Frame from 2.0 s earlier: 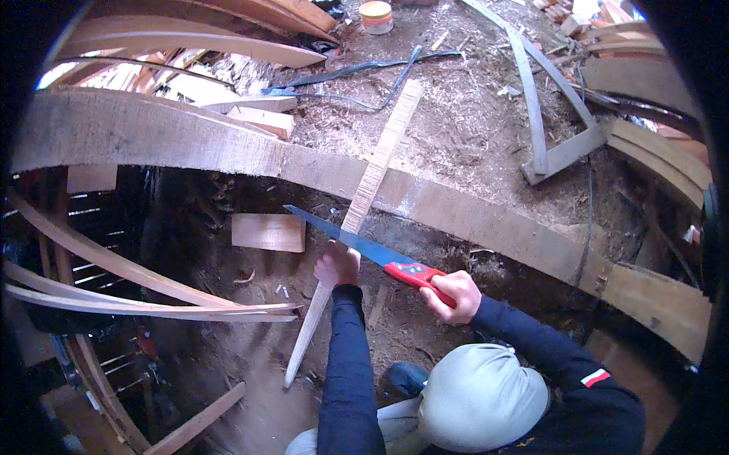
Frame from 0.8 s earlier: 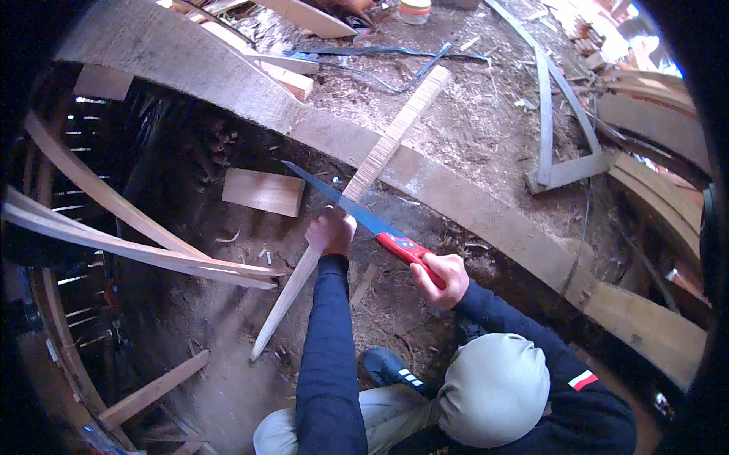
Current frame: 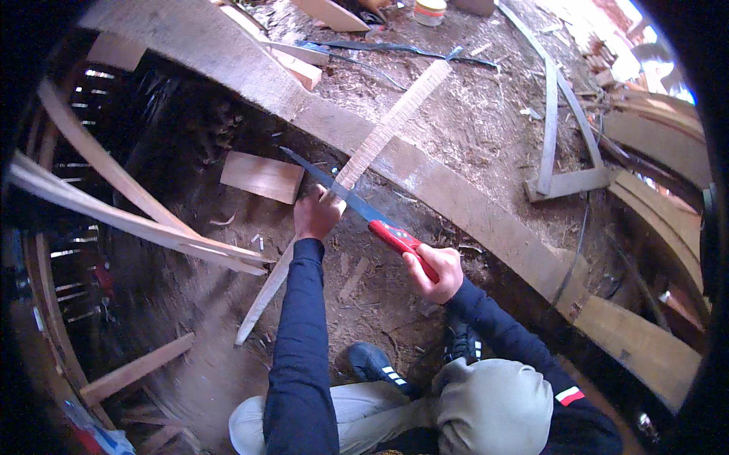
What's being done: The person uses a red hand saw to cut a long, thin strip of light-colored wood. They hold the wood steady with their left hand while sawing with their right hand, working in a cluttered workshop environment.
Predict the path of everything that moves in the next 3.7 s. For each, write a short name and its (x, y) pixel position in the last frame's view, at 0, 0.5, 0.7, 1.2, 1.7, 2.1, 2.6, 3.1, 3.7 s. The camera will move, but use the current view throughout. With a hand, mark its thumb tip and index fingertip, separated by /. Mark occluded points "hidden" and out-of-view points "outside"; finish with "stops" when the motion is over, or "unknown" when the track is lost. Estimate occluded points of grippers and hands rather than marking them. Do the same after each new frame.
red-handled hand saw: (375, 225) (366, 202) (380, 224) (369, 224) (397, 227) (383, 221) (379, 214) (377, 216) (392, 232)
left hand: (336, 203)/(327, 197) (336, 194)/(326, 201) (337, 195)/(329, 201) (331, 201)/(324, 201) (339, 193)/(331, 196) (340, 197)/(333, 199) (320, 185)/(321, 203) (328, 187)/(328, 200) (329, 185)/(328, 199)
right hand: (407, 258)/(419, 265) (403, 230)/(402, 226) (414, 255)/(415, 258) (404, 259)/(418, 271) (432, 259)/(435, 267) (419, 255)/(426, 266) (412, 243)/(424, 258) (412, 246)/(424, 260) (425, 265)/(433, 277)

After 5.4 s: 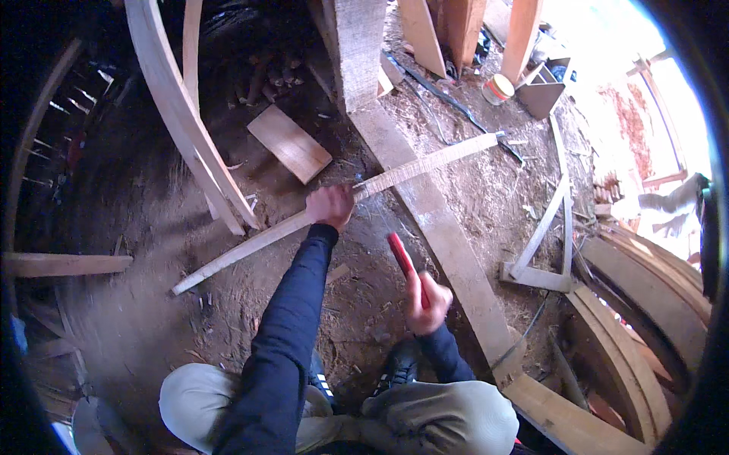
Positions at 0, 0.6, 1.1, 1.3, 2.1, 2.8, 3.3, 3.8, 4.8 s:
red-handled hand saw: (394, 238) (398, 239) (384, 223) (396, 224) (409, 238) (398, 236) (392, 233) (396, 243) (393, 225)
left hand: (349, 185)/(338, 197) (341, 183)/(332, 193) (339, 182)/(331, 192) (343, 187)/(334, 196) (339, 178)/(329, 189) (337, 175)/(328, 188) (340, 180)/(333, 191) stops
right hand: (412, 276)/(410, 283) (413, 279)/(414, 288) (406, 260)/(406, 268) (413, 268)/(415, 280) (433, 277)/(436, 297) (423, 274)/(423, 287) (416, 271)/(418, 285) (418, 279)/(417, 291) (415, 270)/(415, 279)

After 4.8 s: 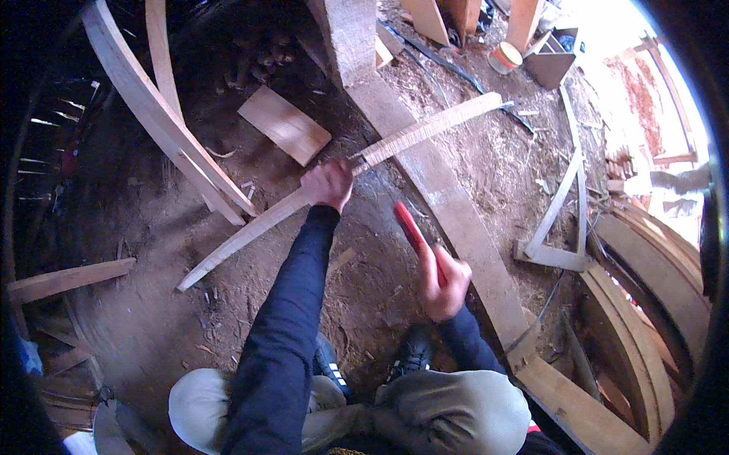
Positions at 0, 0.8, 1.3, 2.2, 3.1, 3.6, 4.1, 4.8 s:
red-handled hand saw: (400, 208) (394, 218) (396, 219) (412, 239) (386, 187) (409, 233) (397, 194) (397, 197)
right hand: (426, 257)/(426, 265) (423, 256)/(420, 261) (425, 258)/(423, 255) (428, 270)/(423, 264) (419, 237)/(419, 247) (427, 259)/(423, 260) (427, 243)/(433, 261) (425, 231)/(432, 252)

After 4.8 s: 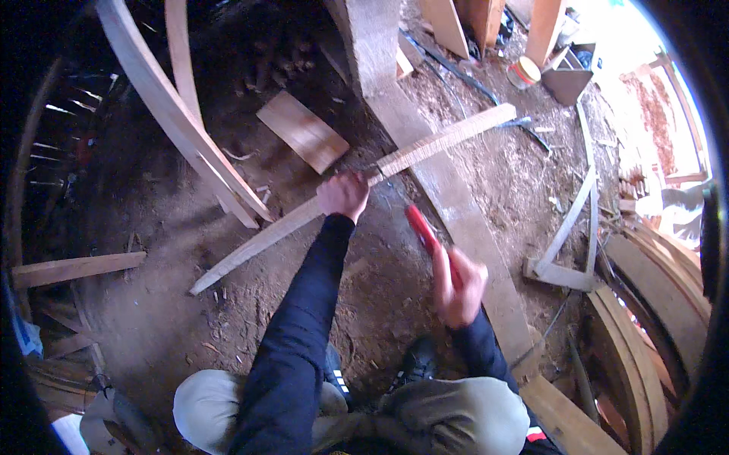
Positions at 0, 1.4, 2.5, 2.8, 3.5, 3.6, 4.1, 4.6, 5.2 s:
red-handled hand saw: (412, 212) (422, 226) (426, 255) (420, 244) (415, 233) (438, 267) (407, 221) (410, 235) (403, 233)
long thin light wood strip: (370, 175) (376, 182) (368, 194) (368, 189) (367, 186) (368, 195) (364, 188) (362, 189) (363, 200)
left hand: (356, 168)/(349, 179) (365, 175)/(357, 187) (367, 204)/(356, 198) (368, 204)/(356, 198) (362, 202)/(351, 194) (363, 205)/(352, 198) (365, 198)/(355, 193) (360, 201)/(348, 195) (363, 214)/(352, 205)
right hand: (438, 246)/(443, 267) (439, 263)/(444, 284) (438, 295)/(440, 292) (435, 290)/(435, 282) (433, 289)/(432, 269) (446, 302)/(442, 284) (428, 278)/(430, 265) (429, 293)/(431, 279) (406, 297)/(421, 290)

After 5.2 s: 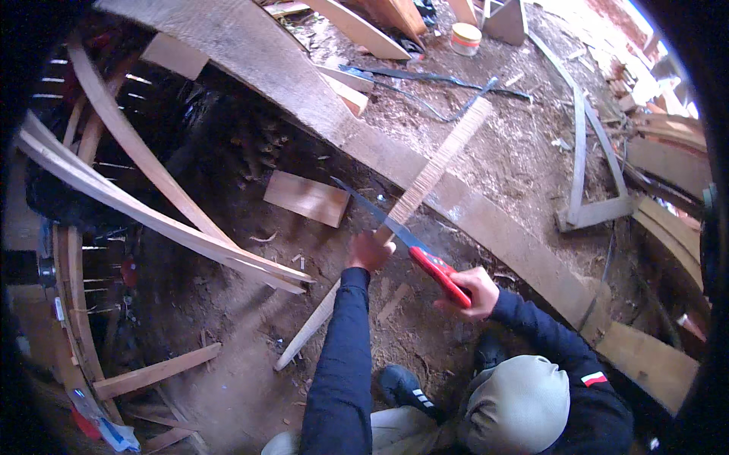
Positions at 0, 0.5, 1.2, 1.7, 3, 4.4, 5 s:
red-handled hand saw: (415, 253) (415, 253) (423, 254) (434, 264) (429, 251) (437, 267) (449, 268)
right hand: (440, 307)/(451, 296) (444, 295)/(447, 291) (457, 301)/(461, 294) (471, 318)/(472, 311) (462, 296)/(472, 297) (469, 307)/(468, 303) (482, 315)/(487, 311)

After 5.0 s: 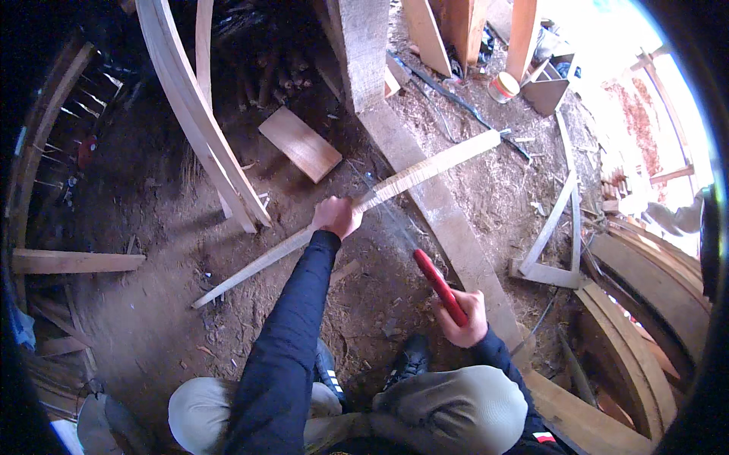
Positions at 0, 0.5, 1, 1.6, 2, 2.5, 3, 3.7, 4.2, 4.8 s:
red-handled hand saw: (419, 255) (412, 258) (406, 243) (422, 264) (416, 249) (406, 240) (476, 292) (408, 226) (399, 221) (395, 227)
right hand: (434, 309)/(440, 307) (433, 315)/(436, 310) (426, 302)/(426, 296) (436, 316)/(438, 315) (431, 296)/(435, 300) (424, 294)/(427, 294) (482, 340)/(486, 343) (424, 274)/(429, 279) (416, 268)/(424, 276) (412, 278)/(417, 276)

